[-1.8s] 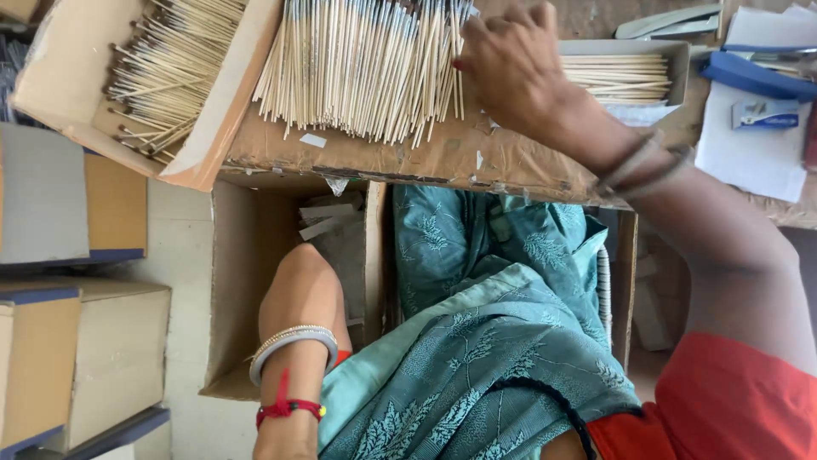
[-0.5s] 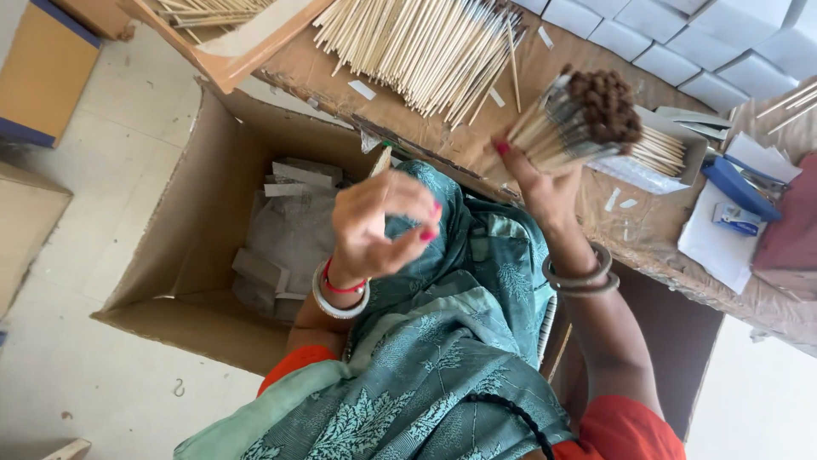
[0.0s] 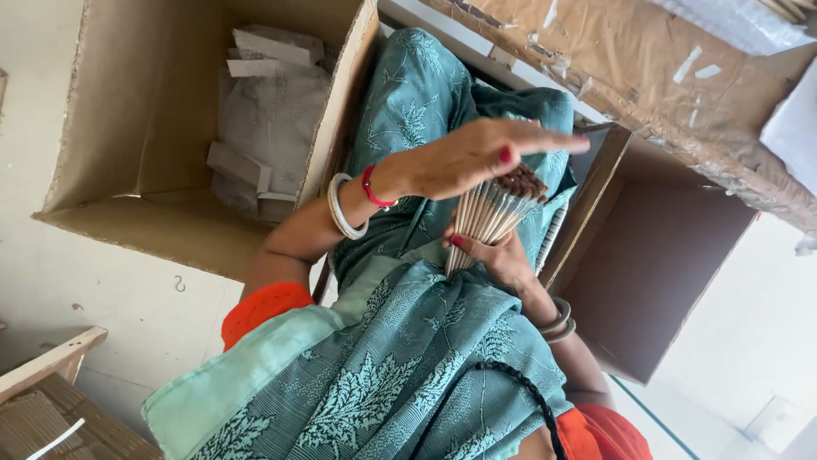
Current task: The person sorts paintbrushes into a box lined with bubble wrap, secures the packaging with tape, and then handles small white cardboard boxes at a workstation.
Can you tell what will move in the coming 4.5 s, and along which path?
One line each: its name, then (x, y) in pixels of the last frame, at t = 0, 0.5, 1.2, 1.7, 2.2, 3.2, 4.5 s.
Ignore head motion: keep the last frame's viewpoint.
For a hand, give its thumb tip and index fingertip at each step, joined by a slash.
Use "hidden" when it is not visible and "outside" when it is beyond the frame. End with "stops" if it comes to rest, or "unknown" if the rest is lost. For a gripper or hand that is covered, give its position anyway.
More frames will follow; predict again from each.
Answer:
bunch of wooden paintbrushes: (492, 215) (494, 207) (496, 209) (512, 205) (540, 191) stops
left hand: (510, 182)/(558, 174) (496, 202)/(506, 165) (501, 200)/(503, 184) (489, 151)/(481, 144) (471, 203)/(472, 199) (490, 154)/(487, 166) (499, 152)/(498, 156)
right hand: (459, 246)/(457, 220) (461, 234)/(462, 211) (460, 234)/(462, 210) (473, 231)/(477, 204) (494, 209)/(501, 189) (483, 223)/(483, 208) (484, 216)/(479, 209)

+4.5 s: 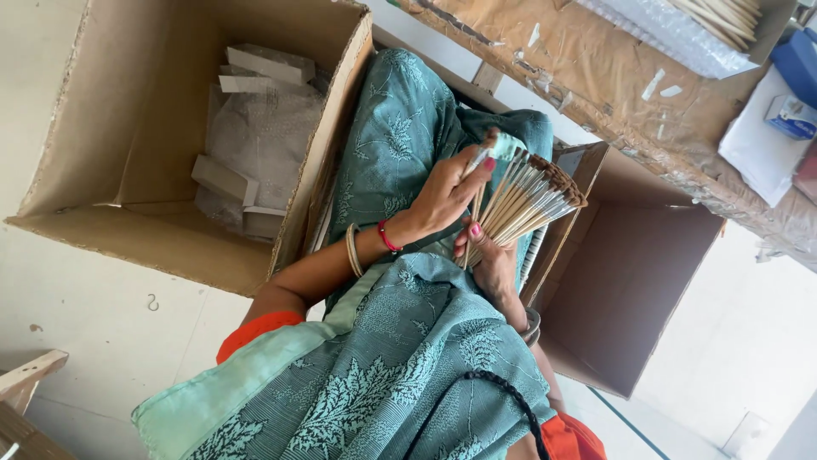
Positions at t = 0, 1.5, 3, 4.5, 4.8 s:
bunch of wooden paintbrushes: (479, 185) (440, 174) (470, 169) (462, 183) (471, 182)
left hand: (488, 164)/(486, 169) (464, 147)/(474, 160) (505, 173)/(490, 180) (497, 167)/(487, 165) (509, 183)/(505, 172)
right hand: (472, 226)/(467, 220) (471, 224)/(471, 212) (482, 222)/(474, 215) (493, 226)/(482, 222) (486, 224)/(477, 217)

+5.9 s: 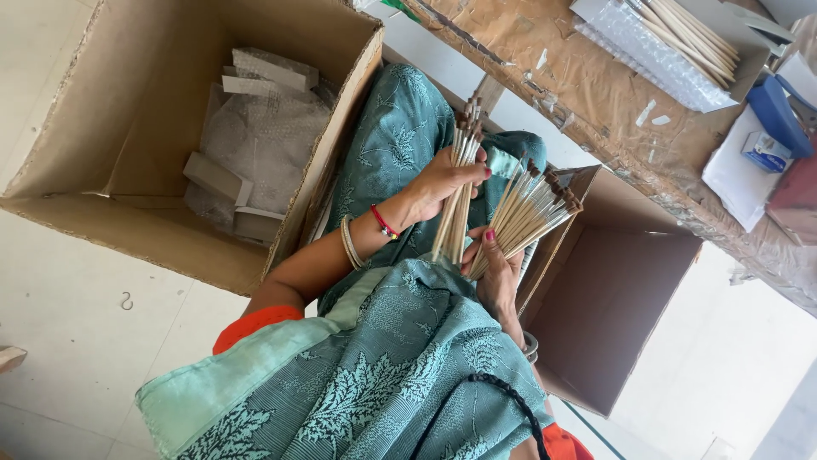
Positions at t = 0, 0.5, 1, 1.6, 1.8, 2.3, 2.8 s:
bunch of wooden paintbrushes: (460, 183) (466, 189) (474, 195) (482, 197) (465, 185) (468, 189) (448, 199)
left hand: (492, 177)/(487, 171) (500, 188)/(496, 173) (508, 195)/(505, 181) (520, 206)/(523, 186) (504, 185)/(499, 174) (506, 194)/(504, 176) (480, 202)/(476, 182)
right hand: (491, 233)/(474, 233) (488, 234)/(474, 236) (490, 236)/(473, 241) (492, 238)/(467, 247) (493, 236)/(468, 250) (493, 244)/(467, 255) (502, 232)/(481, 232)

